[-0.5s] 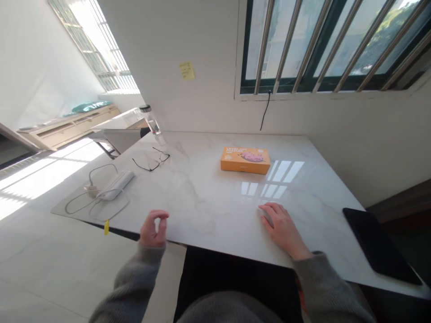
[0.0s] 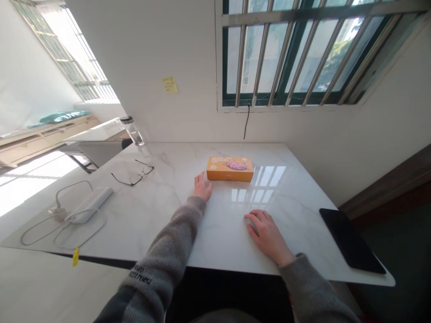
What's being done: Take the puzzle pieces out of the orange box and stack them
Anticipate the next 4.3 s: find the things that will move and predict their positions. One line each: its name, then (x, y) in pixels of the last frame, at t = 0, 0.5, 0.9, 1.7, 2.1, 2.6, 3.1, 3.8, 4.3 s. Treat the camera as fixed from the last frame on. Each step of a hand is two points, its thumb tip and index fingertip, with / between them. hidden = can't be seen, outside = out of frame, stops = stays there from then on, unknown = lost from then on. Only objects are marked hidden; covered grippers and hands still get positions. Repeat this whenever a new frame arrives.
orange puzzle box: (230, 169) (230, 169) (230, 168) (230, 171) (230, 171) (229, 171) (231, 178) (232, 176) (232, 173)
left hand: (210, 184)/(205, 171) (211, 183)/(207, 171) (212, 184)/(207, 171) (211, 187)/(208, 176) (210, 186)/(207, 177) (209, 185)/(206, 177) (208, 184)/(206, 177) (222, 185)/(231, 177) (235, 184)/(243, 179)
right hand: (251, 225)/(245, 219) (255, 188)/(254, 178) (252, 183)/(252, 172) (257, 183)/(256, 178) (254, 185)/(253, 177) (253, 186)/(252, 179) (257, 181)/(258, 181) (257, 180)/(255, 177) (257, 182)/(255, 177)

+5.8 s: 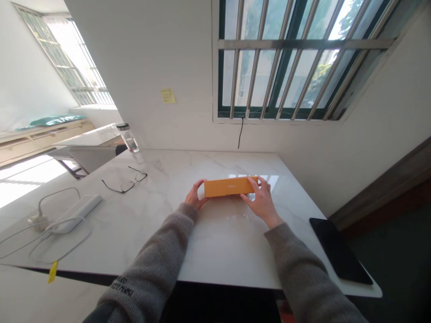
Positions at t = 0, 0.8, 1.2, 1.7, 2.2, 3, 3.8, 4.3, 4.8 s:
left hand: (210, 197)/(204, 180) (206, 195)/(203, 181) (203, 188)/(201, 183) (202, 190)/(201, 184) (215, 186)/(216, 181) (219, 190)/(217, 184) (216, 188)/(219, 184) (217, 190)/(221, 185) (222, 188)/(222, 182)
right hand: (243, 194)/(249, 177) (234, 193)/(232, 181) (254, 189)/(254, 180) (254, 194)/(253, 182) (257, 195)/(255, 183) (257, 196)/(256, 184) (238, 202)/(231, 189) (235, 196)/(232, 193) (237, 203)/(229, 190)

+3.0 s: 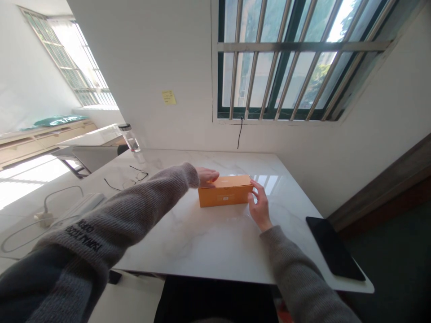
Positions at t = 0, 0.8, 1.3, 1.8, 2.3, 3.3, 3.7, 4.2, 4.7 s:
left hand: (215, 188)/(213, 183) (212, 186)/(215, 182) (213, 188)/(217, 184) (217, 187)/(218, 181) (217, 192)/(223, 187) (216, 191)/(220, 187) (215, 190)/(219, 185) (228, 188)/(225, 181) (226, 193)/(231, 182)
right hand: (251, 194)/(250, 182) (233, 199)/(226, 187) (230, 194)/(227, 191) (232, 200)/(224, 188) (228, 201)/(225, 195) (230, 202)/(225, 191) (233, 204)/(226, 189) (239, 200)/(234, 185) (238, 202)/(234, 187)

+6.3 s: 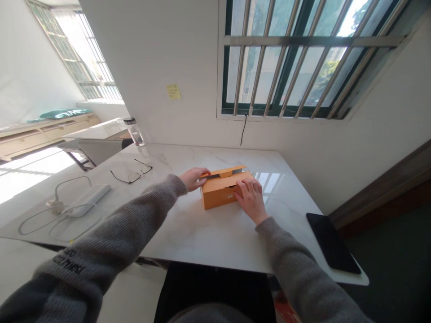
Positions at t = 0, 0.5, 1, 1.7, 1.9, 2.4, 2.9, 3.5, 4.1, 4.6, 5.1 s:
orange puzzle box: (226, 188) (228, 189) (223, 196) (228, 201) (227, 200) (229, 199) (226, 195) (230, 193) (235, 182) (219, 177) (201, 176)
bunch of colorful puzzle pieces: hidden hidden hidden (216, 211) (214, 212) (217, 208) (219, 206) (224, 194) (225, 183) (207, 198) hidden
left hand: (206, 179)/(211, 176) (211, 172)/(210, 172) (205, 176)/(202, 177) (215, 195)/(215, 194) (212, 198)/(213, 195) (203, 210)/(205, 190) (218, 211)/(213, 195) (217, 209)/(218, 206) (226, 200)/(223, 198) (211, 192)/(208, 184) (173, 181)/(172, 177)
right hand: (237, 192)/(236, 182) (238, 196)/(238, 188) (238, 195)/(231, 181) (246, 214)/(238, 203) (260, 192)/(266, 176) (251, 194)/(247, 189) (245, 198)/(244, 197) (254, 205)/(254, 209) (245, 190)/(248, 183) (225, 188)/(233, 181) (203, 197)/(199, 182)

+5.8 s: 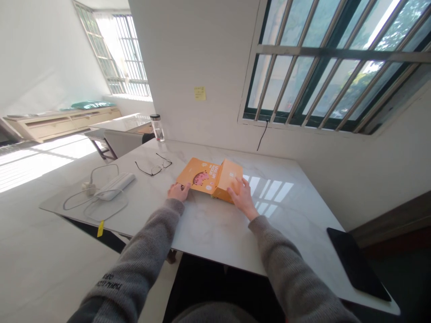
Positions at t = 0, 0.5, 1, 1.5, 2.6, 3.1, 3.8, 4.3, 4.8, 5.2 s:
orange puzzle box: (221, 179) (223, 181) (226, 175) (232, 167) (256, 167) (260, 183) (259, 197) (261, 202) (262, 207) (265, 209)
left hand: (189, 184)/(185, 188) (217, 197)/(216, 186) (217, 190)/(219, 181) (220, 183)/(224, 172) (231, 194)/(224, 177) (245, 191)/(233, 179) (251, 203)/(241, 182) (257, 205)/(249, 187) (260, 203)/(253, 188) (262, 202)/(256, 187)
right hand: (229, 188)/(236, 179) (237, 188)/(242, 181) (238, 186)/(243, 177) (243, 183)/(248, 172) (272, 173)/(256, 171) (287, 193)/(261, 188) (273, 197)/(268, 190) (268, 196)/(261, 194) (272, 201)/(263, 199) (270, 201)/(260, 195)

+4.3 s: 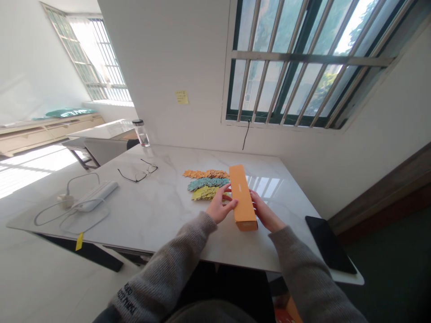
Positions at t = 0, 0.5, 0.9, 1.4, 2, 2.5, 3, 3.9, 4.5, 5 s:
orange puzzle box: (242, 198) (245, 203) (246, 204) (245, 204) (242, 203) (246, 203) (244, 200) (247, 201) (257, 197) (259, 194)
left hand: (238, 201)/(231, 185) (242, 199)/(235, 185) (244, 198)/(238, 184) (238, 200)/(240, 189) (235, 202)/(235, 194) (236, 199)/(239, 192) (242, 213)/(235, 195) (221, 188)/(221, 182) unknown
right hand: (249, 192)/(243, 191) (253, 196)/(246, 195) (249, 196)/(240, 191) (245, 200)/(236, 195) (242, 223)/(242, 194) (244, 221)/(242, 202) (251, 220)/(243, 204) (259, 221)/(258, 190) (259, 208)/(265, 195) (250, 213)/(252, 198)

